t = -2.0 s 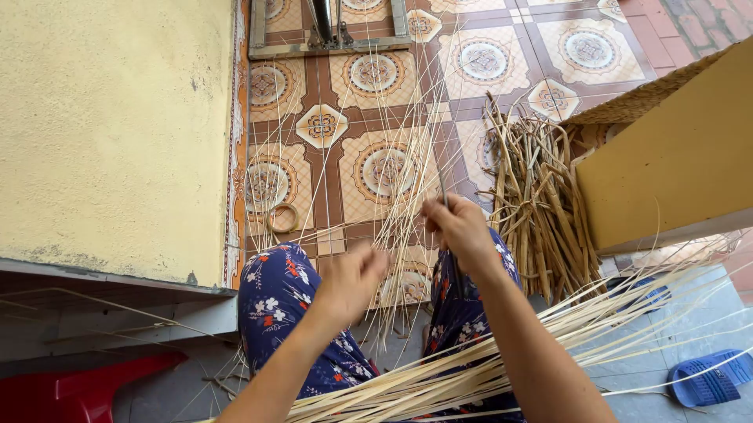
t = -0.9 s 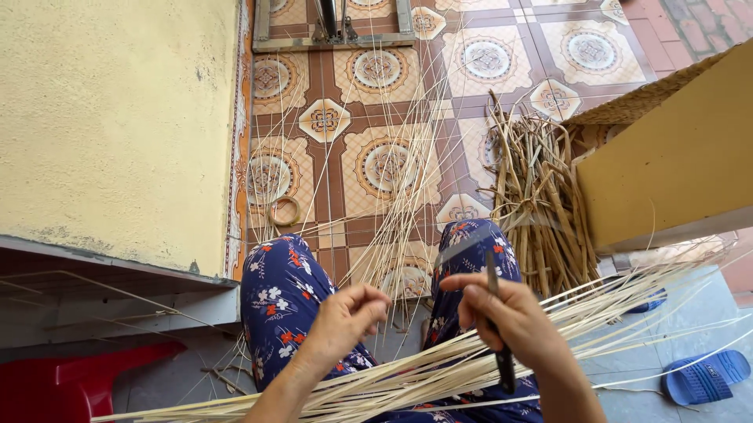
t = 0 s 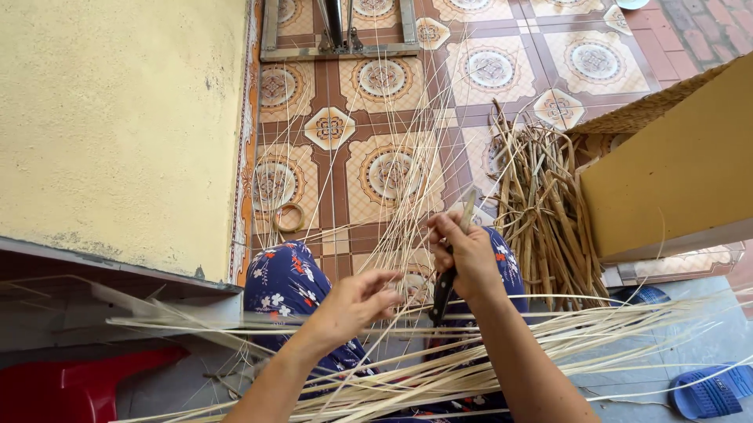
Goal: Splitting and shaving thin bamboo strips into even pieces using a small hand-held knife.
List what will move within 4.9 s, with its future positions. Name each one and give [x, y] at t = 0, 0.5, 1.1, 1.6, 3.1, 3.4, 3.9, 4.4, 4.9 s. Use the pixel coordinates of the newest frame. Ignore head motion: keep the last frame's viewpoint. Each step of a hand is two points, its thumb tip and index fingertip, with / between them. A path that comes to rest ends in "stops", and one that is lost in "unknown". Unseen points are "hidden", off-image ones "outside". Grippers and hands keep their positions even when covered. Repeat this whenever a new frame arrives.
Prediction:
small black-handled knife: [453, 258] [479, 240] [428, 271] [435, 272] [442, 267] [454, 322] [430, 365] [436, 372] [436, 363]
long thin bamboo strip: [406, 300] [410, 303] [380, 234] [386, 281] [360, 240] [371, 233] [388, 252] [396, 262] [403, 270]
left hand: [394, 292]/[398, 275] [339, 299]/[351, 305] [380, 225]/[378, 215] [366, 283]/[377, 292] [353, 258]/[365, 251] [367, 232]/[374, 224] [390, 265]/[400, 256] [393, 316]/[413, 298] [393, 293]/[393, 268]
right hand: [444, 218]/[432, 226] [483, 190]/[468, 192] [410, 261]/[398, 264] [423, 243]/[406, 238] [458, 220]/[427, 227] [471, 258]/[408, 258] [409, 327]/[389, 316] [420, 331]/[402, 333] [426, 312]/[416, 277]

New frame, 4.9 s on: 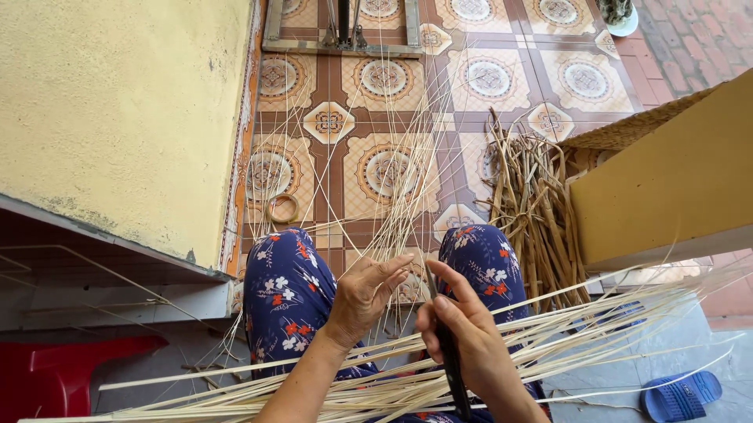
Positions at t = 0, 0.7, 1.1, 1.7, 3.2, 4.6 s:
small black-handled knife: [447, 347] [441, 341] [443, 343] [440, 346] [439, 335] [450, 307]
long thin bamboo strip: [419, 256] [418, 274] [420, 277] [423, 277] [422, 277] [434, 247]
left hand: [406, 278]/[411, 253] [420, 294]/[422, 268] [424, 298]/[424, 273] [424, 296]/[426, 268] [421, 292]/[424, 270] [410, 276]/[420, 269]
right hand: [441, 297]/[430, 265] [443, 309]/[429, 276] [442, 311]/[429, 277] [433, 311]/[430, 277] [436, 293]/[429, 277] [436, 263]/[428, 257]

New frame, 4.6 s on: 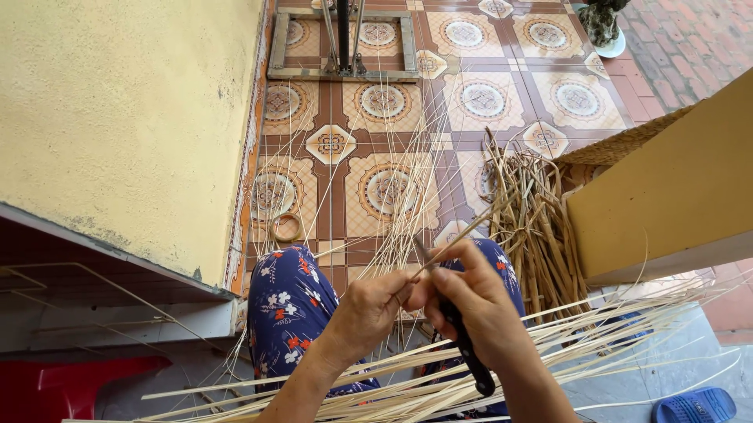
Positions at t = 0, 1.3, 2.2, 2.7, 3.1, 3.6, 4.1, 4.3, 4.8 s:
small black-handled knife: [452, 315] [449, 304] [457, 299] [446, 306] [444, 310] [440, 309] [442, 310] [435, 313] [433, 313]
long thin bamboo strip: [435, 257] [431, 239] [440, 241] [417, 245] [416, 243] [416, 239] [424, 248] [411, 246] [409, 250]
left hand: [412, 286]/[422, 279] [402, 277]/[417, 270] [418, 275]/[426, 260] [410, 261]/[412, 249] [412, 266]/[415, 255] [405, 264]/[406, 252] [406, 268]/[405, 258] [401, 268]/[403, 260] [400, 275]/[403, 265]
right hand: [438, 272]/[430, 266] [434, 260]/[427, 257] [443, 253]/[436, 246] [429, 259]/[423, 247] [428, 265]/[419, 251] [421, 265]/[413, 250] [424, 263]/[416, 251] [416, 268]/[409, 257] [415, 268]/[409, 261]

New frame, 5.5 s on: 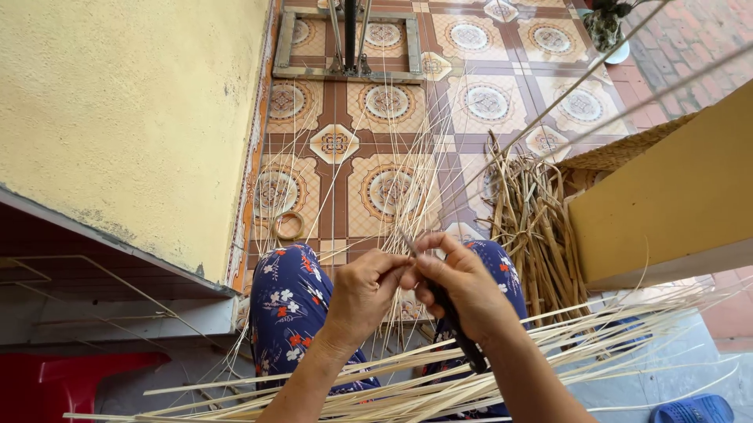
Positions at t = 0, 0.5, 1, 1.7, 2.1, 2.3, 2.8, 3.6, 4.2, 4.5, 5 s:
small black-handled knife: [441, 300] [442, 312] [432, 309] [443, 305] [465, 226] [468, 232] [511, 234] [445, 258] [467, 217] [423, 262] [443, 243]
long thin bamboo strip: [416, 247] [417, 242] [412, 175] [359, 157] [424, 216] [431, 200] [494, 238] [433, 260] [371, 279] [394, 266] [404, 255]
left hand: [402, 267]/[407, 258] [417, 251]/[416, 240] [421, 180]/[411, 181] [368, 162]/[368, 161] [410, 224]/[414, 216] [408, 209]/[411, 202] [443, 136]/[442, 93] [398, 272]/[411, 273] [372, 268]/[378, 256] [399, 283]/[403, 269] [379, 277]/[392, 276]
right hand: [422, 258]/[418, 252] [411, 259]/[407, 255] [405, 268]/[404, 266] [419, 269]/[419, 248] [440, 198]/[435, 176] [438, 197]/[420, 186] [497, 199]/[481, 186] [431, 213]/[425, 214] [471, 161]/[465, 158] [398, 231]/[391, 231] [438, 200]/[434, 204]

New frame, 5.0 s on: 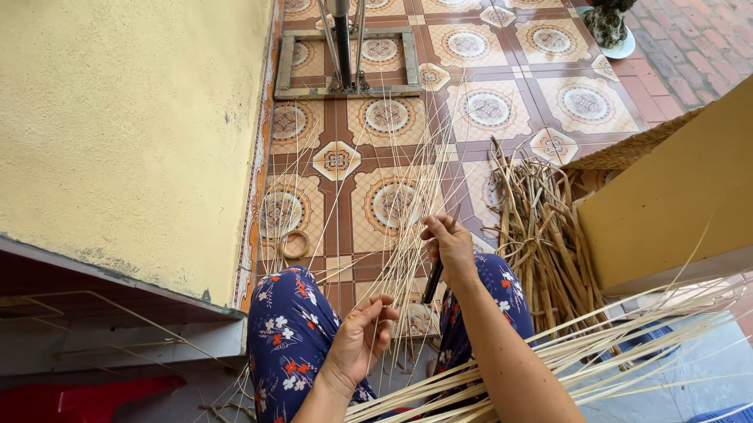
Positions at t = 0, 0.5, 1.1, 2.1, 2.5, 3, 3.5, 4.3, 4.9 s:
small black-handled knife: [440, 261] [431, 267] [465, 240] [483, 334] [536, 224] [432, 305] [406, 338] [431, 353] [428, 350]
long thin bamboo strip: [400, 276] [409, 256] hidden hidden hidden hidden hidden hidden hidden
long thin bamboo strip: hidden hidden hidden [442, 298] [412, 268] [369, 267] [382, 258] [389, 284] [395, 283]
left hand: [376, 301]/[389, 299] [399, 306]/[382, 290] [427, 359]/[430, 368] [424, 304]/[426, 298] [363, 312]/[376, 310] [361, 277]/[373, 275] [383, 257]/[386, 255] [381, 298]/[383, 288] [398, 309]/[392, 285]
right hand: [431, 218]/[428, 222] [411, 231]/[403, 240] [475, 200]/[449, 200] [463, 297]/[442, 287] [509, 189]/[496, 208] [409, 254]/[399, 255] [381, 304]/[370, 309] [417, 296]/[402, 315] [419, 308]/[404, 286]

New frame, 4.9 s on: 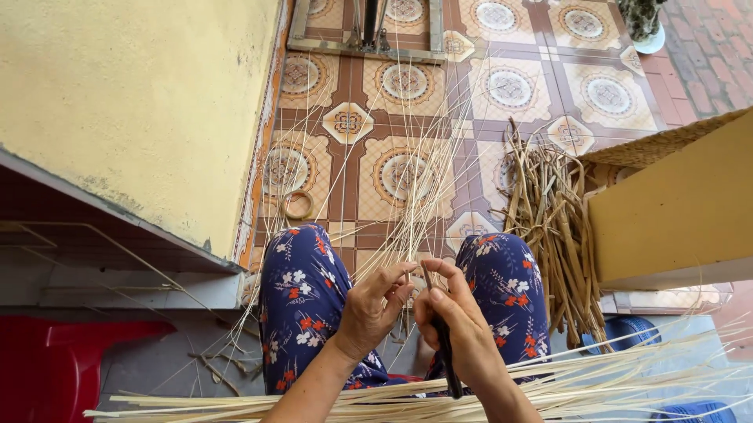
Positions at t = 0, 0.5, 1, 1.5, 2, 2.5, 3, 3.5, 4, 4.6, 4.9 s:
small black-handled knife: [441, 331] [427, 333] [426, 333] [422, 335] [424, 338] [424, 331] [423, 324] [420, 319] [414, 317] [412, 315] [421, 320]
long thin bamboo strip: [413, 261] [403, 262] [402, 264] [399, 268] [397, 268] [393, 266] [391, 265] [386, 257] [382, 253] [364, 308] [377, 305]
left hand: [413, 288]/[410, 262] [407, 286]/[404, 265] [405, 285]/[403, 265] [398, 279]/[396, 267] [397, 281]/[399, 274] [399, 283]/[404, 272] [397, 279]/[403, 271] [393, 275]/[399, 267] [387, 269]/[394, 258] [374, 289]/[384, 301] [376, 310]/[391, 319]
right hand: [438, 289]/[421, 265] [419, 293]/[405, 268] [416, 294]/[406, 269] [411, 291]/[402, 267] [411, 292]/[400, 269] [409, 289]/[399, 270] [405, 282]/[393, 269] [400, 278]/[389, 267] [394, 276]/[384, 266] [393, 287]/[395, 263] [402, 287]/[391, 266]

